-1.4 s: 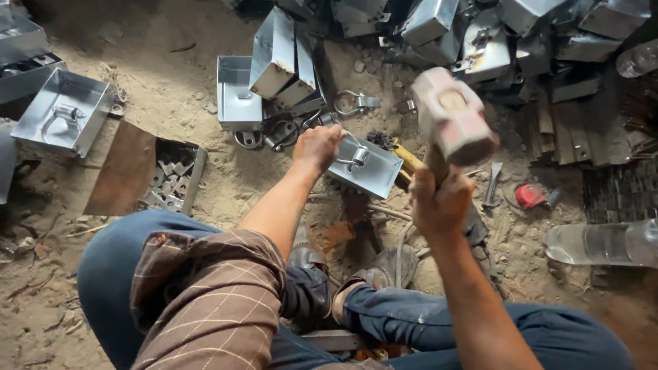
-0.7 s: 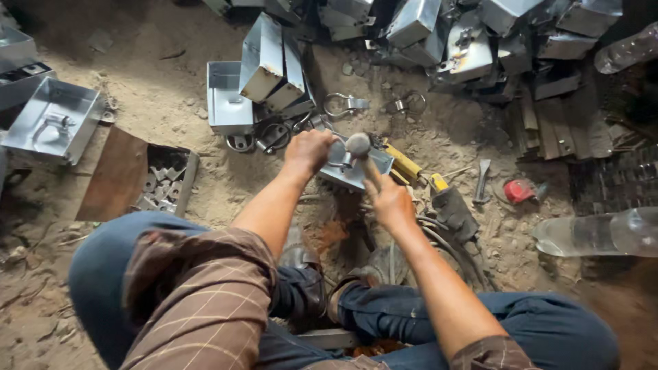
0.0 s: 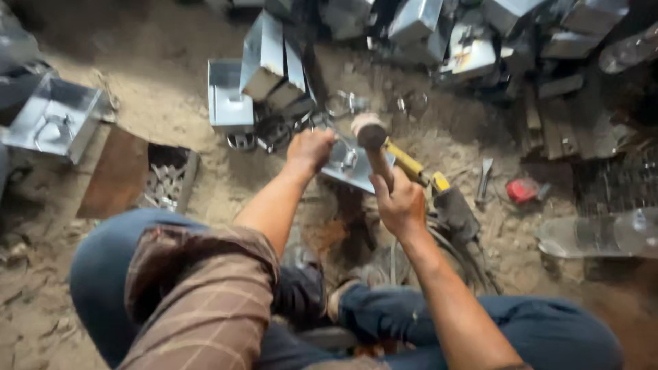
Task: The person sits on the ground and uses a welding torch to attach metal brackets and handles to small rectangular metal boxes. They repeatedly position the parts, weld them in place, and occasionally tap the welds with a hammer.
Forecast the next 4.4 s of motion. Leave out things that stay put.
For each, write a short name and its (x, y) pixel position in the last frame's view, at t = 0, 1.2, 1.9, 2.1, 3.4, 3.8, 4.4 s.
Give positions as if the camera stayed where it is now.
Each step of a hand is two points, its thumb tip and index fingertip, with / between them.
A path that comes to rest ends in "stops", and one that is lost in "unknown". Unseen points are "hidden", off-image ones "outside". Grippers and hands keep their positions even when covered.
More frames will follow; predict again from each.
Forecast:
hammer with wooden handle: (377, 156) (359, 255) (366, 259) (382, 262) (380, 174) (383, 164) (435, 184)
rectangular metal box with ring latch: (353, 166) (369, 175) (356, 164) (357, 162) (353, 163) (357, 162) (365, 143)
left hand: (328, 141)/(328, 140) (357, 159)/(348, 152) (361, 198)/(359, 197) (370, 206)/(360, 193) (366, 201)/(360, 200) (365, 201)/(360, 202) (361, 141)/(366, 134)
right hand: (374, 180)/(383, 182) (370, 261)/(374, 261) (374, 270)/(379, 266) (378, 274)/(386, 278) (381, 184)/(385, 199) (386, 187)/(386, 197) (422, 193)/(425, 211)

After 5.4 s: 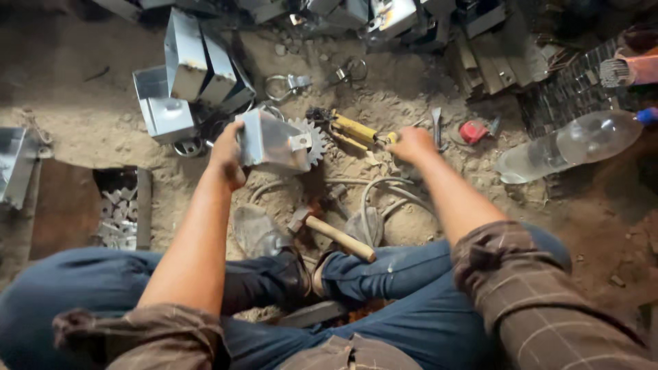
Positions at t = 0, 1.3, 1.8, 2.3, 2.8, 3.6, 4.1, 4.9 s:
rectangular metal box with ring latch: (272, 142) (288, 140) (282, 138) stops
yellow welding electrode holder wrapped in gray cloth: (409, 149) (416, 158) (353, 180) stops
left hand: (240, 120)/(256, 124) (253, 117)/(270, 138) stops
right hand: (387, 149)/(400, 142) (387, 184)/(396, 169) (329, 210)/(344, 192) (328, 208)/(340, 190) (331, 207)/(342, 184) (333, 204)/(345, 178) (333, 205)/(344, 180) (337, 206)/(345, 183)

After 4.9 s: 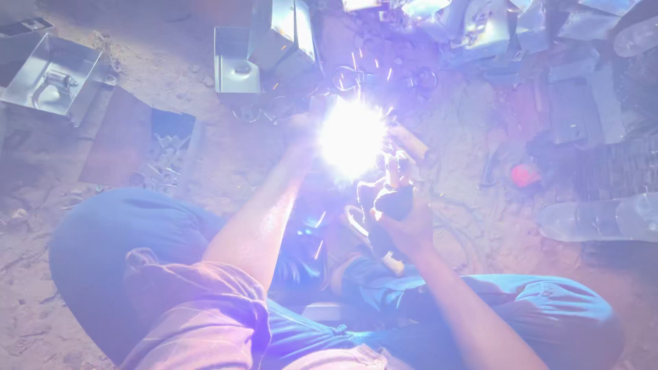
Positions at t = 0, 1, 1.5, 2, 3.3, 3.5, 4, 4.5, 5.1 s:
rectangular metal box with ring latch: (337, 129) (339, 131) (340, 135) (343, 136) (330, 155) (331, 155) (331, 162) stops
yellow welding electrode holder wrapped in gray cloth: (394, 193) (392, 197) (417, 191) (422, 190) (417, 184) (392, 179) (370, 172) (375, 177) (368, 179)
left hand: (321, 98)/(323, 124) (322, 100)/(320, 125) (319, 100)/(319, 124) (325, 102)/(324, 129) (296, 144)/(309, 151) (300, 155)/(312, 162) (303, 164)/(312, 170) stops
right hand: (379, 213)/(392, 193) (373, 216)/(395, 198) (391, 205)/(405, 190) (398, 202)/(411, 194) (394, 193)/(406, 188) (372, 188)/(380, 185) (351, 184)/(358, 183) (350, 191)/(358, 192) (344, 192)/(354, 192)

